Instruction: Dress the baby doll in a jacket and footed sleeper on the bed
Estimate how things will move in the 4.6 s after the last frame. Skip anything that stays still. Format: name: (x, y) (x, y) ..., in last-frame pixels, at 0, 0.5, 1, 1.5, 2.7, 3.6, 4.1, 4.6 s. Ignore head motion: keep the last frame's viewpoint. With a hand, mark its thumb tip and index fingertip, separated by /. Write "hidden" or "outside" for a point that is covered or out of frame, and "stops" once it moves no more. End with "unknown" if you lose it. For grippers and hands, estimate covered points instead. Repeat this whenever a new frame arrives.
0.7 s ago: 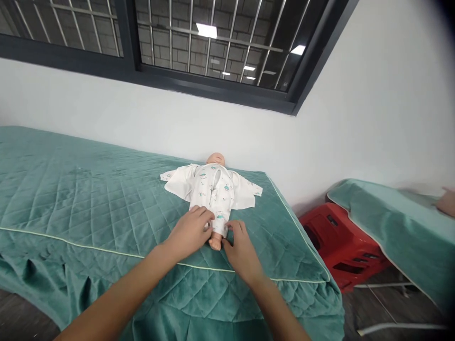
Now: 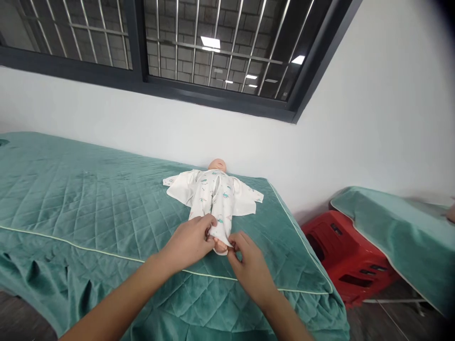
white patterned baby pants: (213, 204) (211, 212) (211, 208) (208, 215) (209, 217) (210, 212) (209, 211) (211, 217)
left hand: (211, 238)/(215, 229) (193, 244)/(198, 239) (188, 242)/(190, 245) (192, 202)/(195, 200) (199, 187)/(200, 184) (199, 209)/(205, 197) (199, 206)/(204, 195) (186, 207)/(189, 211)
right hand: (230, 247)/(227, 251) (231, 259)/(224, 254) (205, 241)/(201, 241) (220, 215)/(215, 208) (230, 191)/(229, 185) (228, 219)/(220, 212) (228, 217)/(223, 216) (231, 224)/(225, 227)

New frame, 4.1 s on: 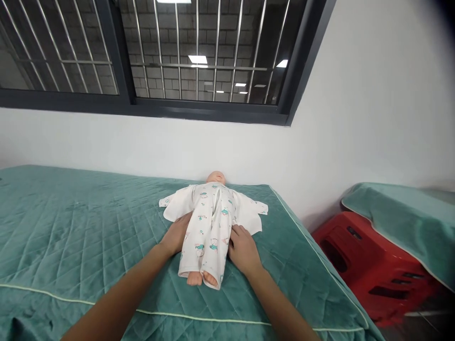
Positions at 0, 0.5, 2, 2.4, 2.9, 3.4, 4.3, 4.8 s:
white patterned baby jacket: (213, 199) (213, 199) (214, 203) (211, 202) (210, 203) (210, 203) (217, 207) (216, 209)
left hand: (196, 228)/(201, 215) (182, 231)/(186, 235) (173, 203)/(173, 206) (173, 203)/(174, 205) (177, 200)/(176, 203) (183, 193)/(183, 197) (213, 184)/(212, 187) (215, 180)/(217, 183)
right hand: (230, 237)/(224, 237) (233, 246)/(227, 250) unknown

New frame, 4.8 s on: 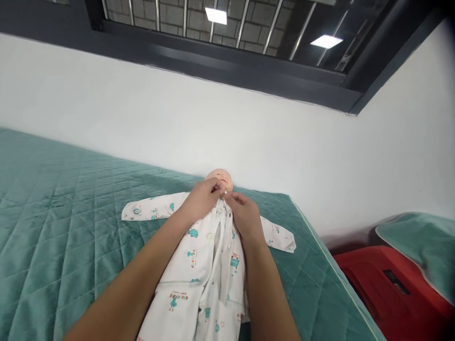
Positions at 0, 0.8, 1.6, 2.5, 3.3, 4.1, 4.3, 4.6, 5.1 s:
left hand: (220, 189)/(221, 194) (216, 190)/(216, 195) (219, 191)/(219, 181) (220, 197)/(221, 182) (214, 199)/(226, 183) (218, 196)/(224, 187) (218, 196)/(223, 187) (215, 193)/(218, 189) (215, 192)/(225, 194)
right hand: (225, 193)/(221, 193) (221, 194)/(217, 190) (218, 198)/(218, 193) (216, 203)/(217, 193) (224, 202)/(220, 195) (224, 201)/(221, 196) (223, 200)/(221, 195) (224, 199)/(222, 196) (231, 200)/(222, 197)

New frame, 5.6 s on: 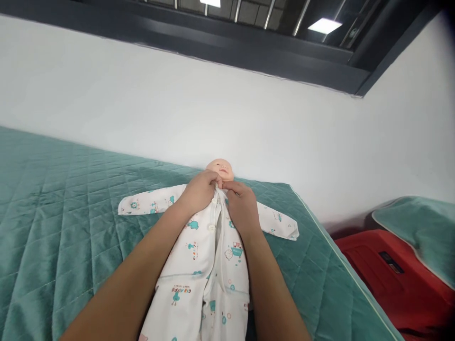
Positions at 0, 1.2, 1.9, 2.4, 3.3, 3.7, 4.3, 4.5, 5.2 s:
left hand: (212, 185)/(221, 189) (210, 206)/(215, 205) (215, 204)/(218, 208) (215, 203)/(219, 204) (214, 207)/(214, 210) (215, 209)/(214, 212) (210, 211)/(214, 204) (210, 210)/(213, 202) (208, 215)/(209, 215)
right hand: (230, 191)/(217, 187) (219, 211)/(223, 211) (223, 209)/(223, 207) (222, 208)/(221, 205) (214, 213)/(218, 206) (218, 215)/(215, 212) (216, 215)/(216, 201) (213, 213)/(215, 202) (219, 232)/(229, 241)

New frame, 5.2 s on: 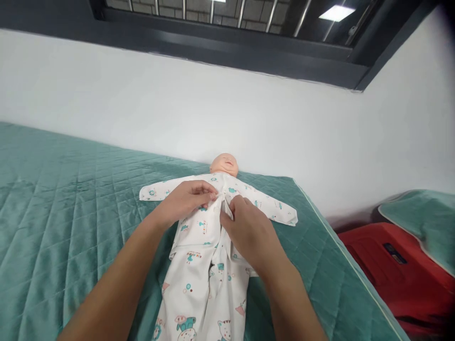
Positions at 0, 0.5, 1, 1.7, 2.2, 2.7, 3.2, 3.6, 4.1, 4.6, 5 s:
left hand: (217, 196)/(218, 198) (219, 212)/(217, 216) (222, 212)/(219, 212) (220, 211)/(217, 211) (218, 216)/(217, 215) (210, 216)/(213, 218) (215, 213)/(216, 208) (205, 181)/(205, 179) (226, 188)/(231, 178) (222, 185)/(226, 173) (222, 184)/(226, 174)
right hand: (226, 212)/(234, 218) (229, 211)/(243, 225) (223, 205)/(230, 227) (228, 204)/(225, 217) (233, 206)/(233, 214) (232, 206)/(233, 215) (239, 201)/(239, 214) (251, 194)/(251, 196) (227, 196)/(229, 179) (224, 186)/(223, 176) (227, 185)/(223, 178)

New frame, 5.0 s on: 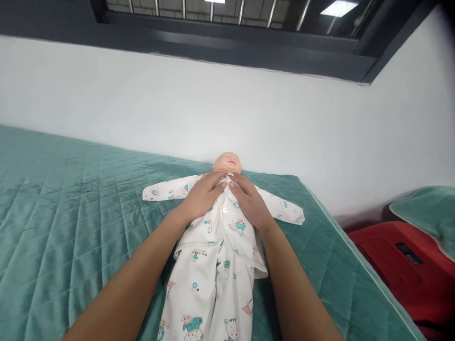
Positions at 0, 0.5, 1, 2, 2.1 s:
left hand: (226, 183)/(230, 172) (226, 183)/(231, 172) (226, 183)/(230, 171) (114, 220)/(115, 204) (100, 227)/(104, 209)
right hand: (231, 183)/(227, 176) (231, 189)/(228, 174) (231, 187)/(232, 175) (323, 254)/(323, 236) (331, 264)/(329, 243)

